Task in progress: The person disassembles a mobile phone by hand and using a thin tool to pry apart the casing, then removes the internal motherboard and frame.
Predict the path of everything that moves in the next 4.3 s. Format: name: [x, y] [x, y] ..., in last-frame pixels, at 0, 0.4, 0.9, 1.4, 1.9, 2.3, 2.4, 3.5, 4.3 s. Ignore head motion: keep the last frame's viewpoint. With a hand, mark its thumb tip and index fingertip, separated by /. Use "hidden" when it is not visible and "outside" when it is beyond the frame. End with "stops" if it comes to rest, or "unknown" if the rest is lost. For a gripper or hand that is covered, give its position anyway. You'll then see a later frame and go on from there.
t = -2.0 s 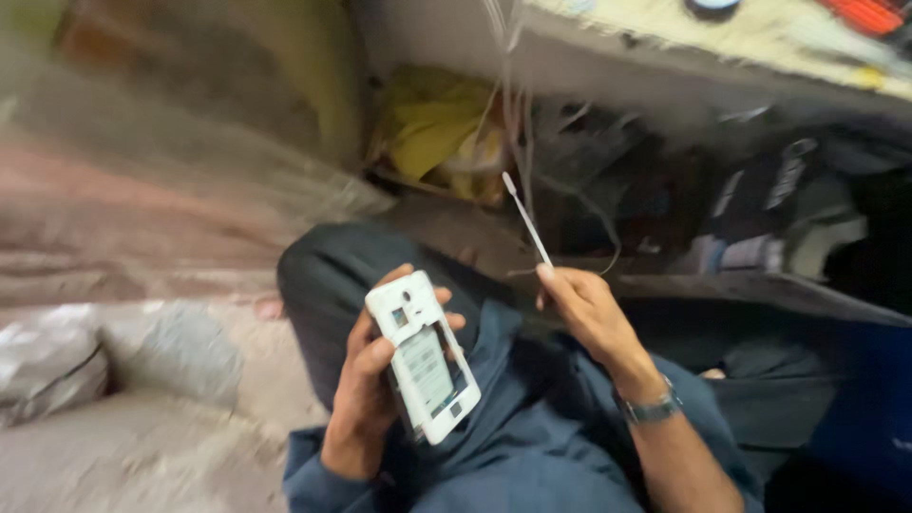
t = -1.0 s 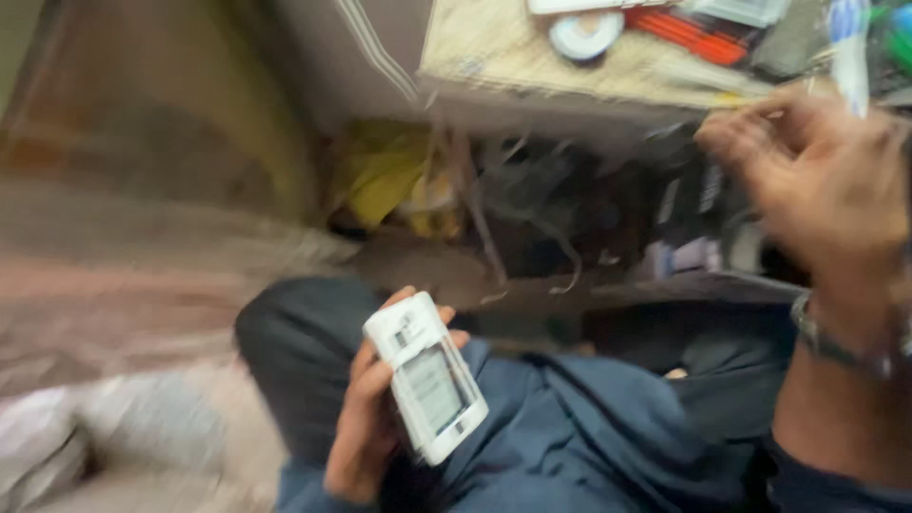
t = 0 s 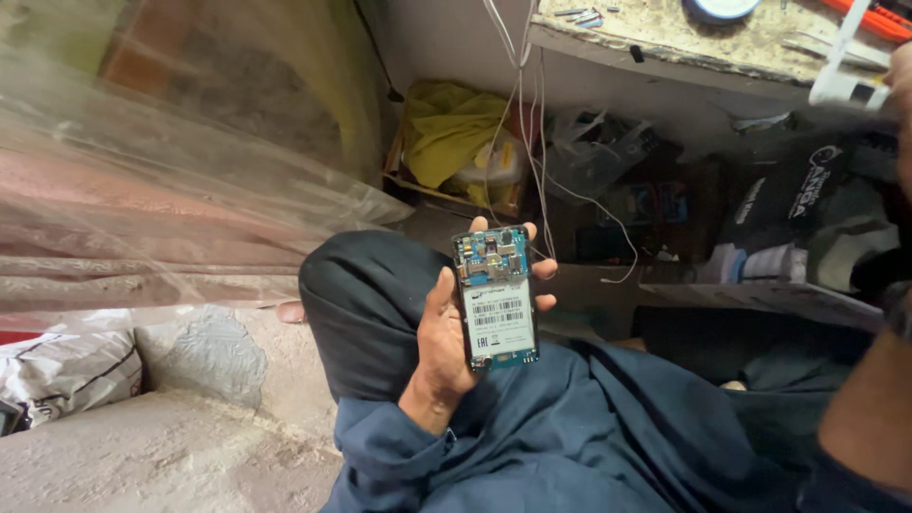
phone body with exposed blue circuit board: [497, 296] [506, 297] [505, 300] [508, 300] [501, 296] [501, 299] [496, 300] [486, 291] [465, 293]
white plastic phone frame: [856, 50] [881, 18] [703, 1] [654, 7] [654, 61] stops
metal tweezers: [841, 51] [841, 51] [841, 51] [841, 51] [835, 63] [829, 74] [828, 75] [900, 59] [900, 59]
left hand: [445, 264]/[485, 211] [484, 275]/[500, 223] [489, 271]/[521, 250] [491, 271]/[524, 253] [497, 279]/[517, 250] [497, 279]/[516, 248] [492, 280]/[511, 251] [479, 273]/[498, 245] [455, 270]/[475, 245]
right hand: [855, 95]/[846, 116] [868, 52]/[856, 76] [735, 23]/[751, 39] [696, 20]/[736, 40] [802, 23]/[797, 25] [802, 27]/[797, 19] [804, 30]/[803, 18] outside outside

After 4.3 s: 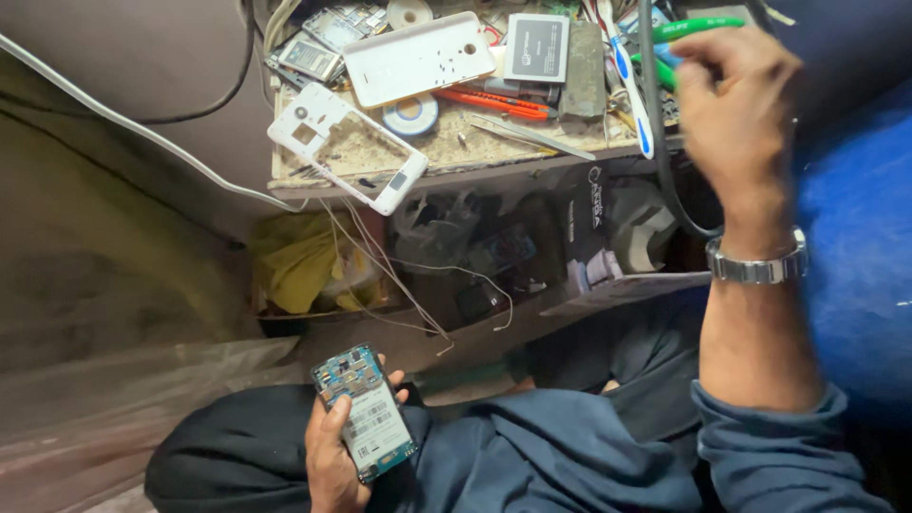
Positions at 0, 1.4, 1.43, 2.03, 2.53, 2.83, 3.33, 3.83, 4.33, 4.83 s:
phone body with exposed blue circuit board: [365, 412] [400, 392] stops
left hand: [343, 396]/[357, 360] [376, 373]/[393, 352] [375, 374]/[392, 353] [379, 377]/[397, 360] [383, 378]/[399, 365] stops

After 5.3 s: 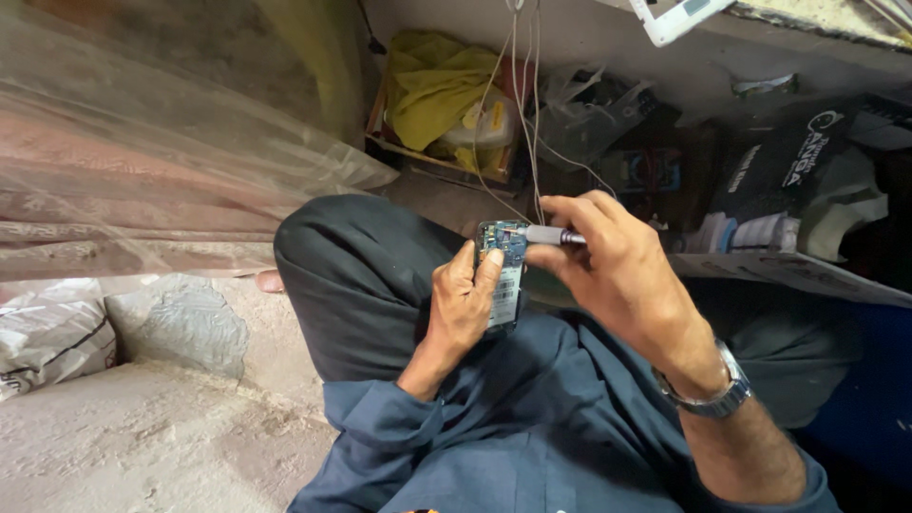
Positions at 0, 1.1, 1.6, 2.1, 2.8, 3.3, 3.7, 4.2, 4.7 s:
small gray screwdriver: [547, 235] [547, 242] [540, 246] [538, 245] [525, 245] [525, 245] [524, 245] [525, 248] [560, 256]
left hand: [499, 253]/[503, 256] [496, 250]/[512, 247] [494, 252]/[513, 248] [493, 252]/[512, 248] [491, 250]/[510, 247] [491, 250]/[509, 247] [491, 251]/[509, 248] [491, 250]/[509, 249] [490, 250]/[488, 214]
right hand: [539, 248]/[540, 216] [544, 255]/[547, 230] [533, 257]/[535, 236] [536, 259]/[535, 238] [537, 263]/[526, 248] [539, 262]/[528, 249] [539, 261]/[528, 252] [540, 263]/[527, 254] [562, 271]/[568, 250]

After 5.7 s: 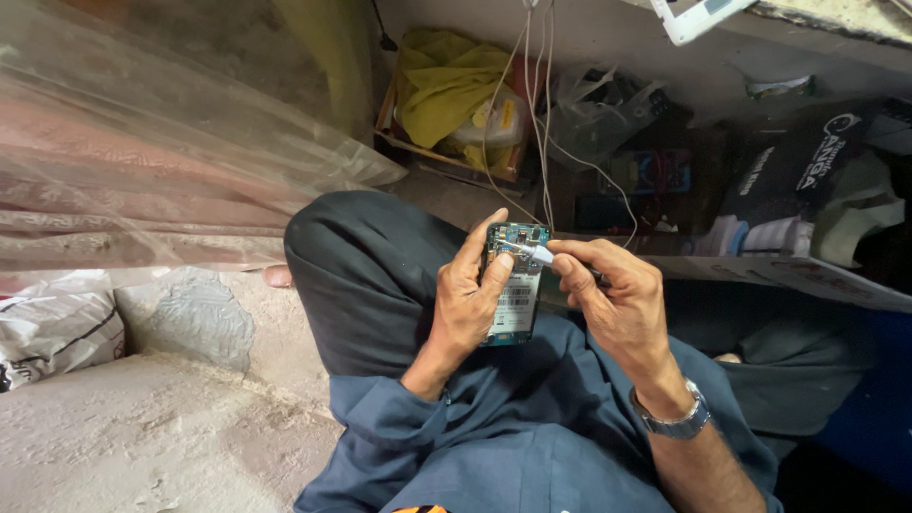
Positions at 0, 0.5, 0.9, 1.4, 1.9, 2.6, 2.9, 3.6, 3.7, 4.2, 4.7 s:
phone body with exposed blue circuit board: [514, 284] [513, 284] [511, 281] [512, 258] stops
small gray screwdriver: [543, 255] [542, 256] [543, 257] [560, 263] [564, 259] [558, 261] [559, 264] [556, 266] [554, 262] [556, 264] [546, 264]
right hand: [556, 264]/[551, 244] [555, 265]/[549, 246] [552, 265]/[552, 243] [546, 272]/[562, 247] [549, 269]/[564, 245] [541, 271]/[560, 250] [538, 275]/[557, 248] [536, 272]/[551, 248] [536, 265]/[549, 248] [538, 270]/[548, 240] [538, 266]/[552, 223]

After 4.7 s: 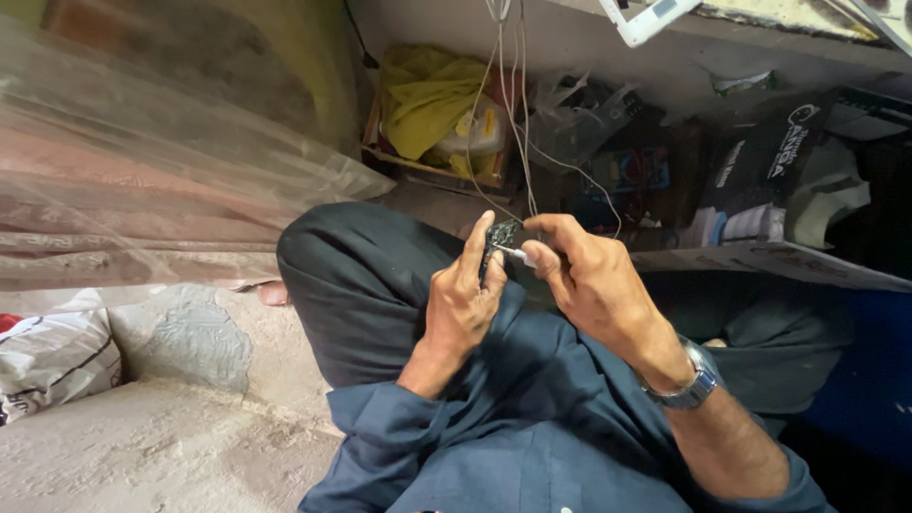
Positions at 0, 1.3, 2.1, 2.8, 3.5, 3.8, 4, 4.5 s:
phone body with exposed blue circuit board: [497, 255] [495, 254] [482, 287] [489, 281] [501, 271] [499, 264] [487, 263] [485, 252]
white plastic phone frame: [648, 16] [648, 16] [648, 16] [648, 16] outside [638, 23] [594, 97] [537, 222]
small gray screwdriver: [529, 258] [522, 258] outside hidden hidden hidden hidden hidden
left hand: [499, 254]/[487, 209] [498, 254]/[482, 208] [457, 244]/[474, 235] [480, 249]/[490, 235] [452, 233]/[489, 190] [447, 234]/[481, 179] [442, 224]/[476, 177] [434, 218]/[462, 169]
right hand: [521, 261]/[531, 217] [519, 256]/[526, 223] outside outside [626, 52]/outside [624, 108]/[684, 45] [609, 189]/[626, 133] [554, 298]/[552, 248]

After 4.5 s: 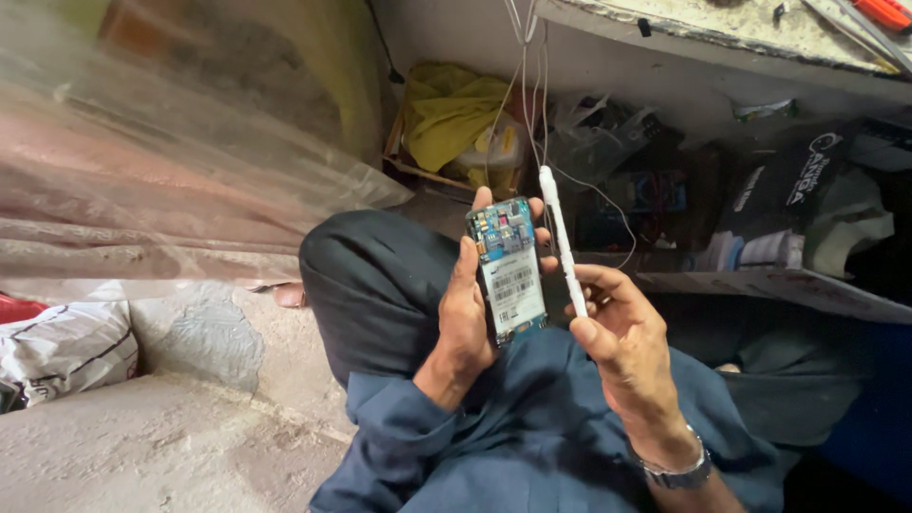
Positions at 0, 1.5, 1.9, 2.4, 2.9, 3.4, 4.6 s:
phone body with exposed blue circuit board: [509, 271] [509, 277] [512, 270] [517, 271] [558, 285] [558, 294] [569, 297]
white plastic phone frame: [563, 245] [536, 263] [513, 267] [519, 271] [564, 285] [563, 294] [580, 291]
left hand: [462, 236]/[491, 189] [467, 236]/[485, 188] [441, 241]/[476, 182] [530, 267]/[506, 191] [562, 311]/[565, 252] [570, 309]/[574, 291] [552, 314]/[559, 294]
right hand: [576, 321]/[574, 272] [535, 334]/[559, 279] [510, 334]/[548, 276] [510, 344]/[541, 276] [577, 280]/[571, 246] [578, 289]/[569, 277] [580, 301]/[572, 283]

